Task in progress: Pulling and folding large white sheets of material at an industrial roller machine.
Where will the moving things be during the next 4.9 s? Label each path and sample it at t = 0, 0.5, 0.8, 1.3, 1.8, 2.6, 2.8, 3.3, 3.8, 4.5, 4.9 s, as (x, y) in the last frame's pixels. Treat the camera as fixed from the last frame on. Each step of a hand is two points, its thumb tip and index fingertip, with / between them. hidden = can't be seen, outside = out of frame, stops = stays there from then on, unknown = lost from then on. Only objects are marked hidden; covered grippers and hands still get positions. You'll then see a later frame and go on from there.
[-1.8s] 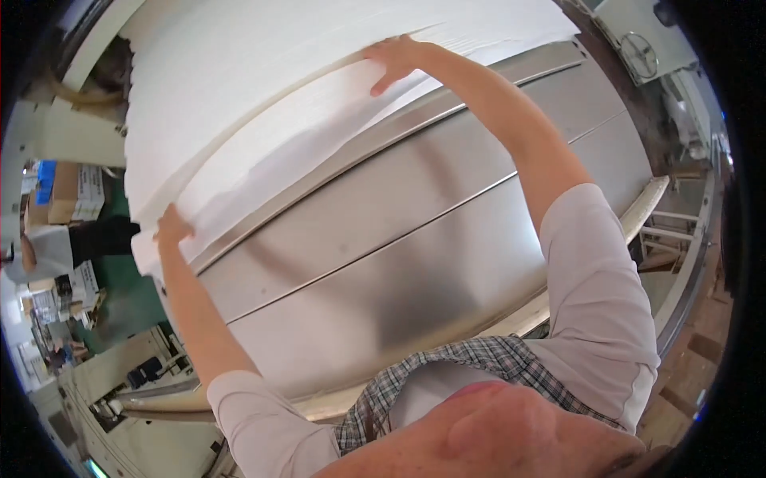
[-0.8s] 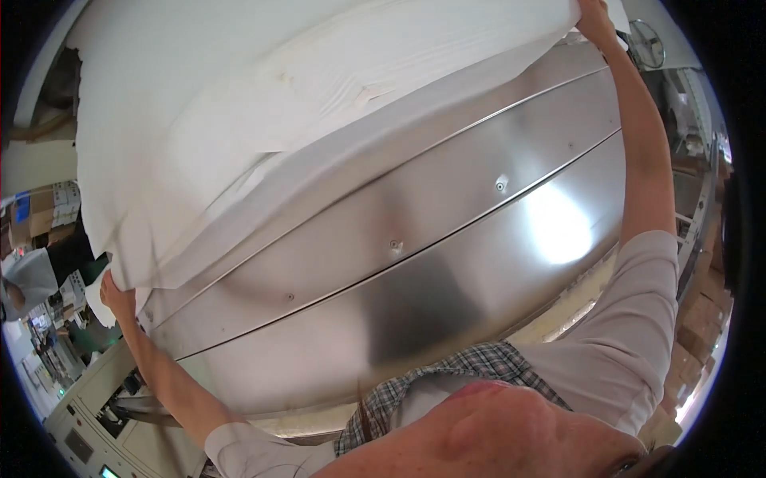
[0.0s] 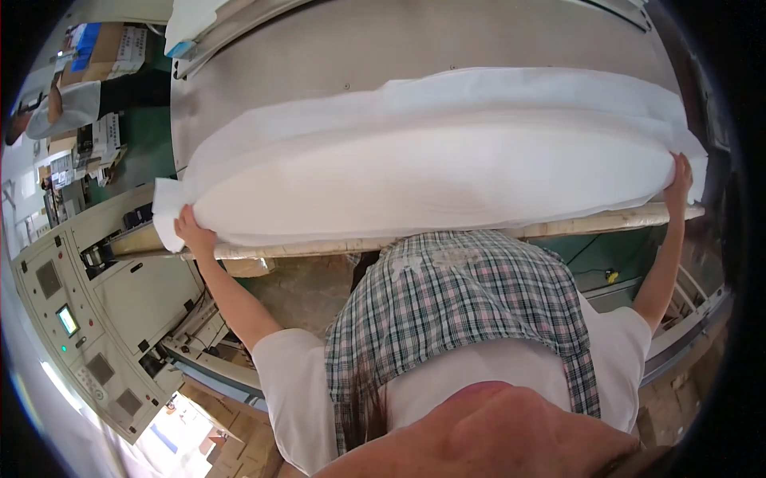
large white sheet: (437, 165) (431, 185) (421, 150) (407, 155) (387, 150) (341, 141) (328, 131) (366, 120) (446, 118) (441, 125) (460, 122)
left hand: (205, 218)/(191, 204) (213, 226)/(208, 205) (199, 180)/(211, 167) (235, 175)/(248, 163) (238, 176)/(255, 162) (227, 181)/(237, 167) (259, 202)/(261, 187) (185, 185)/(178, 174) (211, 171)/(214, 172) (249, 166)/(242, 160) (281, 153)/(269, 149)
right hand: (672, 171)/(675, 151) (665, 172)/(660, 151) (654, 131)/(639, 116) (665, 111)/(662, 98) (359, 142)/(343, 122) (271, 161)/(266, 158) (265, 173)/(256, 171) (226, 188)/(214, 186) (328, 165)/(316, 154) (630, 115)/(628, 101) (684, 134)/(688, 135)

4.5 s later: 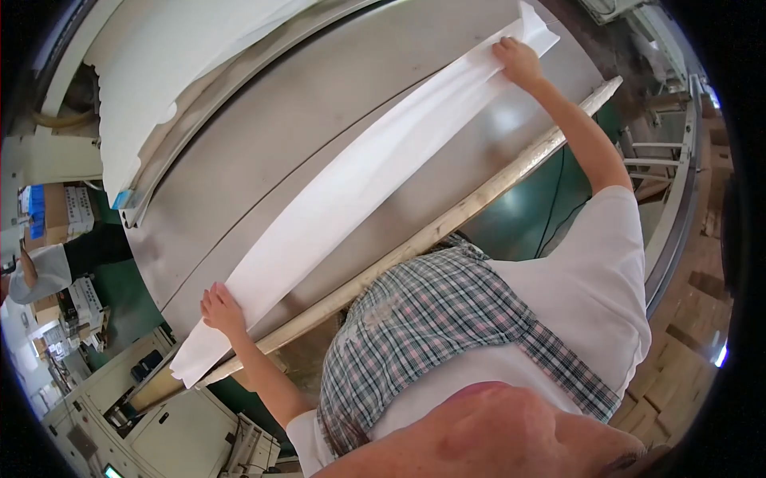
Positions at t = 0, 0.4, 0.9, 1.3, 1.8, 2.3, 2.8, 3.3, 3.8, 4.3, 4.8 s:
large white sheet: (365, 173) (379, 160) (366, 171) (332, 225) (262, 272) (198, 347) (99, 371) stops
large white sheet: hidden hidden hidden hidden hidden hidden hidden (136, 111) (136, 111) (135, 124) (167, 85)
left hand: (221, 286)/(214, 283) (243, 262)/(232, 263) (246, 261)/(236, 263) (237, 315)/(219, 316) (256, 311)/(243, 312) (278, 309)/(264, 307) (230, 335)/(224, 331) (142, 246)/(143, 241) (113, 189)/(114, 187) (108, 185)/(111, 179) (137, 153)/(128, 140)
right hand: (505, 58)/(496, 48) (560, 34)/(564, 32) (513, 21)/(520, 22) (500, 53)/(497, 46) (427, 144)/(409, 134) (298, 250)/(296, 233) (247, 189)/(247, 182) (265, 168)/(274, 167) (264, 178)/(269, 179) stops

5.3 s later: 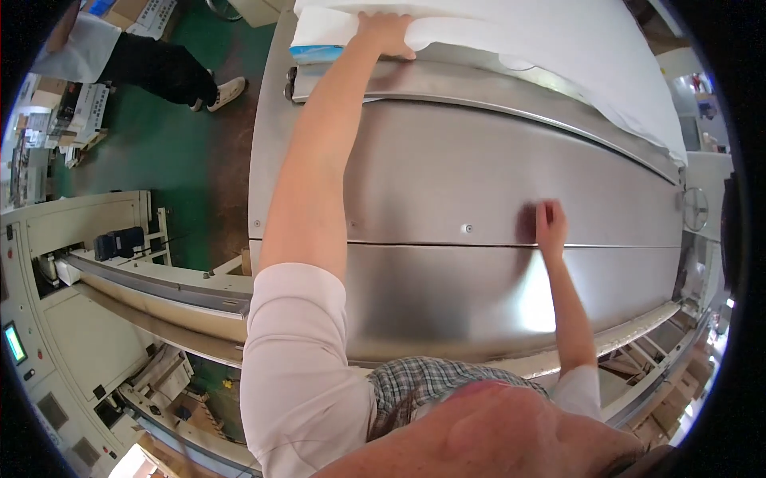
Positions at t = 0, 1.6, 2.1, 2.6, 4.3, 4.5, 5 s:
large white sheet: (527, 42) (602, 91) (594, 91) (588, 171) (524, 246) (539, 236) (533, 285)
left hand: (406, 57)/(405, 21) (297, 70)/(302, 35) (303, 38)/(309, 5) (263, 119)/(252, 66) (560, 289)/(567, 279) (565, 300)/(571, 291) (315, 283)/(302, 277)
right hand: (539, 200)/(540, 203) (665, 146)/(661, 119) unknown

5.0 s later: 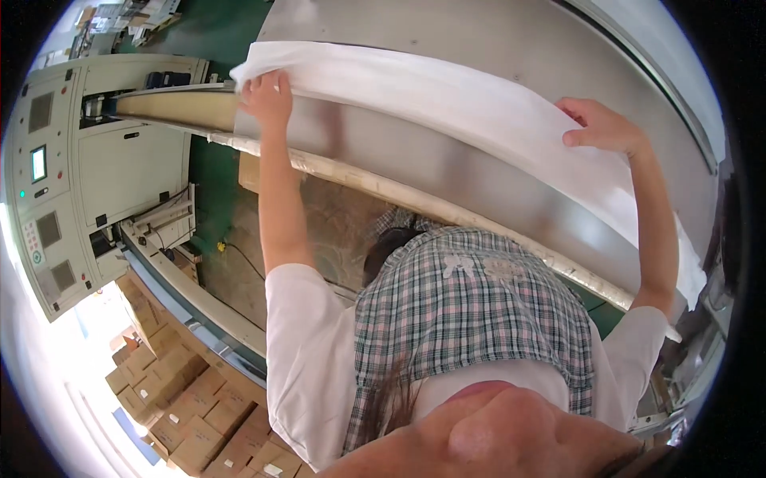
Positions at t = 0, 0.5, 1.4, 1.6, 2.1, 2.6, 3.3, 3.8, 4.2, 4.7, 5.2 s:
large white sheet: (461, 105) (392, 83) (337, 68) (359, 78) (355, 61) (369, 69) (367, 76) (375, 78) (402, 84) (478, 147) (576, 188)
left hand: (279, 75)/(273, 71) (330, 112)/(331, 85) (326, 128)/(326, 94) (328, 128)/(329, 94) (302, 87)/(297, 67) (255, 43)/(252, 29) (258, 44)/(259, 39) (259, 54)/(258, 48) (300, 44)/(297, 31) (268, 93)/(265, 81) (329, 117)/(332, 95)
right hand: (564, 141)/(559, 124) (451, 35)/(455, 65) (346, 76)/(339, 50) (314, 57)/(327, 47) (257, 67)/(255, 60) (285, 87)/(280, 84) (459, 121)/(452, 107) (494, 140)/(489, 126) (480, 134)/(473, 119) (544, 181)/(549, 164) (691, 251)/(692, 231)

